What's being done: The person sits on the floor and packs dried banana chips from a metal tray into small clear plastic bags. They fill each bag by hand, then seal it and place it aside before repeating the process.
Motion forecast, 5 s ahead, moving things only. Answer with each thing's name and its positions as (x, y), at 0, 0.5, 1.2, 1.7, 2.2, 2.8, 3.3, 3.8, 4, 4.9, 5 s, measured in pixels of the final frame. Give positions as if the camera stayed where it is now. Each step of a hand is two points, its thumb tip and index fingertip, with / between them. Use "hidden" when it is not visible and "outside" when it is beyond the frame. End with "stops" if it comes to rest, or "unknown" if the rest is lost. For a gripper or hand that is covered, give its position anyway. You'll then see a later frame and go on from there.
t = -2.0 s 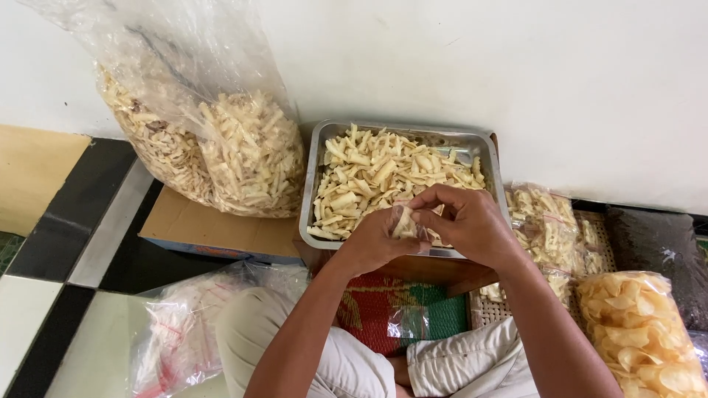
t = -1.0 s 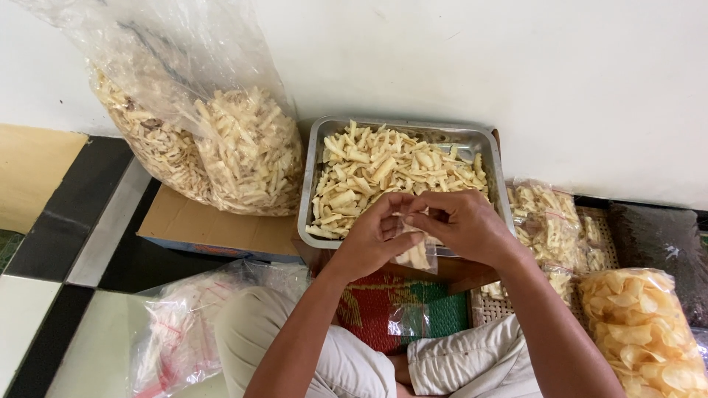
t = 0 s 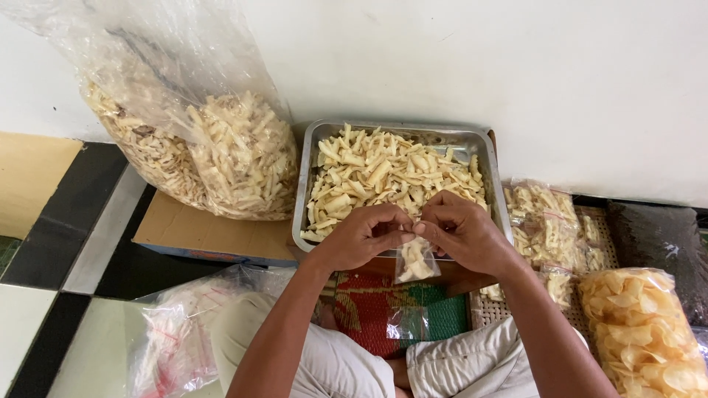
long pale banana chip: hidden hidden hidden hidden hidden (425, 212) (413, 217) (409, 222) (406, 221) (411, 215) (417, 211)
left hand: (414, 234)/(412, 233) (407, 226)/(408, 222) (407, 232)/(408, 225) (406, 231)/(408, 225) (407, 230)/(407, 224) (406, 228)/(409, 224) (407, 230)/(409, 227) (401, 228)/(398, 227) (400, 228)/(398, 226) (400, 227)/(402, 223) (403, 228)/(405, 224)
right hand: (420, 224)/(432, 237) (430, 208)/(432, 232) (437, 238)/(425, 222) (437, 226)/(429, 215) (436, 211)/(445, 193) (440, 206)/(447, 187) (429, 223)/(421, 214) (417, 245)/(414, 225) (418, 233)/(416, 226) (433, 210)/(424, 204) (442, 210)/(438, 200)

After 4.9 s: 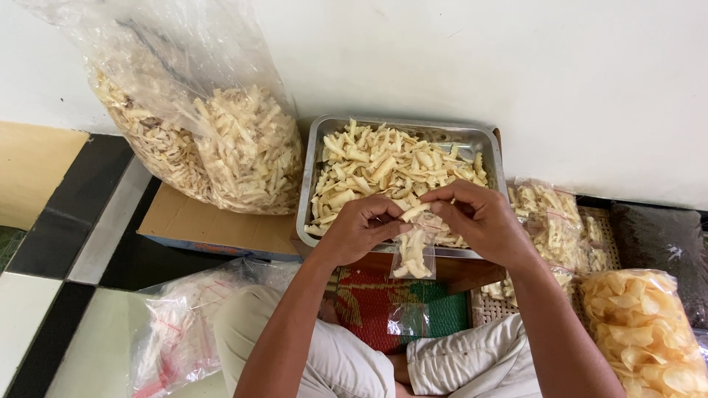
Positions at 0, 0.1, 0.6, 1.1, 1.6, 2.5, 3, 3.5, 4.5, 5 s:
small clear zip bag of banana chips: (414, 252) (413, 252) (410, 255) (408, 255) (407, 257) (414, 250) (413, 249) (412, 249) (398, 251) (399, 231)
long pale banana chip: (415, 211) (420, 208) (421, 220) (414, 237) hidden hidden hidden hidden hidden hidden
left hand: (403, 223)/(405, 219) (406, 224)/(408, 219) (406, 225)/(409, 220) (405, 222)/(407, 220) (406, 225)/(408, 221) (407, 225)/(407, 219) (405, 222)/(407, 218) (404, 219)/(408, 217) (403, 218)/(406, 216) (412, 245)/(410, 193)
right hand: (437, 206)/(428, 200) (446, 207)/(441, 197) (434, 209)/(431, 203) (417, 215)/(415, 216) (428, 234)/(423, 233) (435, 231)/(434, 218) (448, 208)/(442, 197) (438, 195)/(437, 187) (419, 219)/(416, 224) (417, 220)/(418, 215)

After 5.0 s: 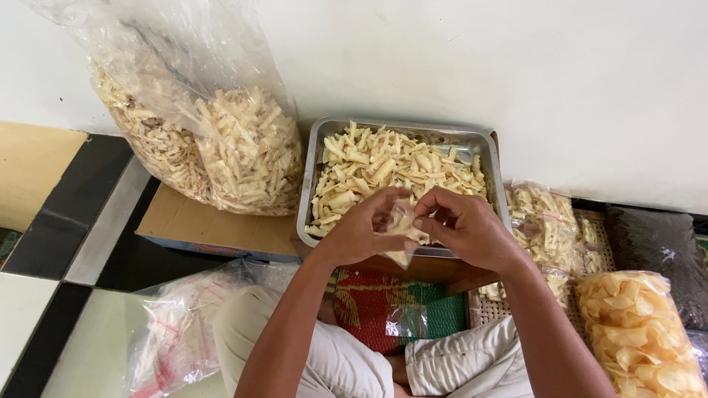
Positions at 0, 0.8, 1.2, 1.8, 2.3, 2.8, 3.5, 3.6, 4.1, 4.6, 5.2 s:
left hand: (413, 246)/(410, 194) (410, 232)/(404, 208) (410, 224)/(403, 210) (408, 233)/(406, 212) (405, 237)/(408, 208) (402, 235)/(403, 213) (407, 231)/(405, 208) (406, 228)/(406, 207) (404, 225)/(407, 207) (407, 225)/(409, 199) (404, 227)/(405, 200)
right hand: (418, 221)/(418, 216) (427, 225)/(428, 216) (426, 227)/(427, 222) (439, 195)/(447, 170) (413, 203)/(416, 190) (410, 199)/(408, 203) (410, 208)/(412, 215) (410, 206)/(410, 216) (409, 220)/(406, 205) (417, 209)/(419, 211) (421, 224)/(428, 219)

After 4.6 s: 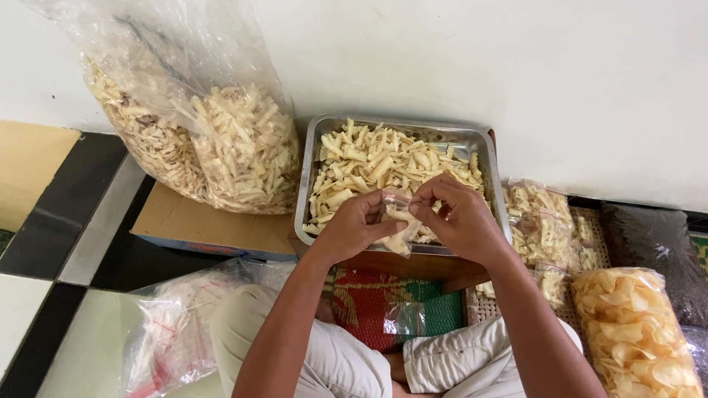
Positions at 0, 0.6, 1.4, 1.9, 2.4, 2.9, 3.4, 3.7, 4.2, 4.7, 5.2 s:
small clear zip bag of banana chips: (397, 222) (398, 220) (398, 228) (396, 228) (396, 223) (391, 228) (388, 228) (388, 229) (388, 230) (389, 235) (386, 238)
left hand: (405, 223)/(407, 197) (403, 225)/(403, 198) (402, 232)/(404, 205) (404, 232)/(406, 208) (404, 226)/(406, 205) (394, 208)/(393, 211) (389, 201)/(390, 213) (393, 198)/(393, 210) (392, 202)/(390, 214) (393, 206)/(393, 217) (392, 210)/(388, 219)
right hand: (415, 206)/(417, 209) (419, 222)/(426, 217) (419, 202)/(415, 196) (413, 198)/(410, 206) (415, 218)/(413, 204) (414, 214)/(417, 197) (409, 213)/(414, 190) (410, 214)/(417, 194) (409, 217)/(418, 192) (405, 215)/(415, 191) (404, 219)/(416, 199)

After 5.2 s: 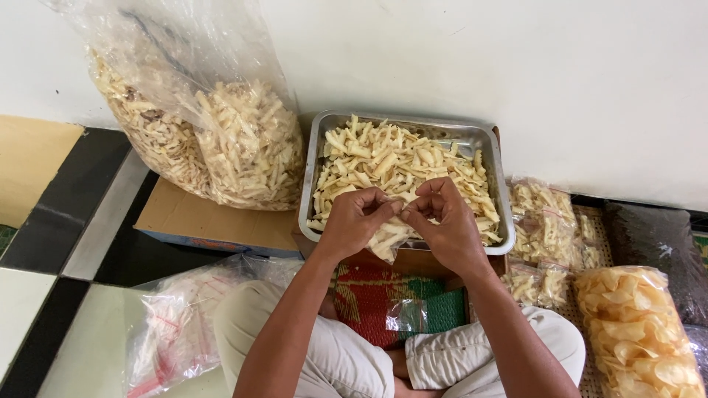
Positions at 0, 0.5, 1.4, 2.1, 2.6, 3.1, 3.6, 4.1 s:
small clear zip bag of banana chips: (389, 234) (388, 236) (392, 224) (414, 225) (451, 240) (558, 266) (553, 283) (547, 279)
left hand: (395, 207)/(392, 215) (400, 205)/(396, 215) (396, 200)/(396, 213) (404, 200)/(408, 207) (447, 239)/(433, 214) (467, 289)/(467, 288) (421, 297)/(417, 296) (422, 299)/(416, 299)
right hand: (408, 215)/(420, 195) (408, 218)/(421, 201) (416, 214)/(426, 200) (415, 248)/(422, 229) (456, 263)/(457, 259) (563, 294)/(563, 290) (563, 297)/(563, 297) (541, 294)/(548, 300)

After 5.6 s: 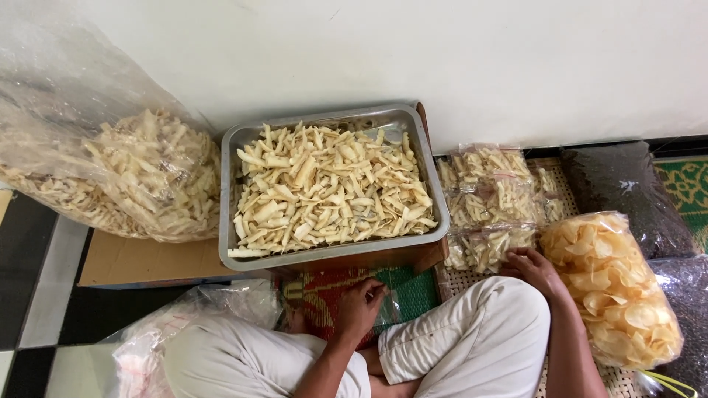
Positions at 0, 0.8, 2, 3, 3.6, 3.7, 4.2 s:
small empty clear plastic bag: (386, 308) (386, 308) (386, 308) (386, 308) (387, 314) (384, 315) (365, 315)
left hand: (385, 289)/(384, 289) (384, 287)/(383, 287) (372, 285)/(373, 285) (354, 286)/(358, 283) (301, 289)/(304, 287) (308, 291)/(311, 288) (338, 301)/(332, 286)
right hand: (509, 254)/(507, 252) (517, 256)/(508, 251) (487, 270)/(496, 272) (478, 267)/(483, 270) (384, 311)/(384, 292) (375, 317)/(380, 287) (363, 299)/(368, 297)

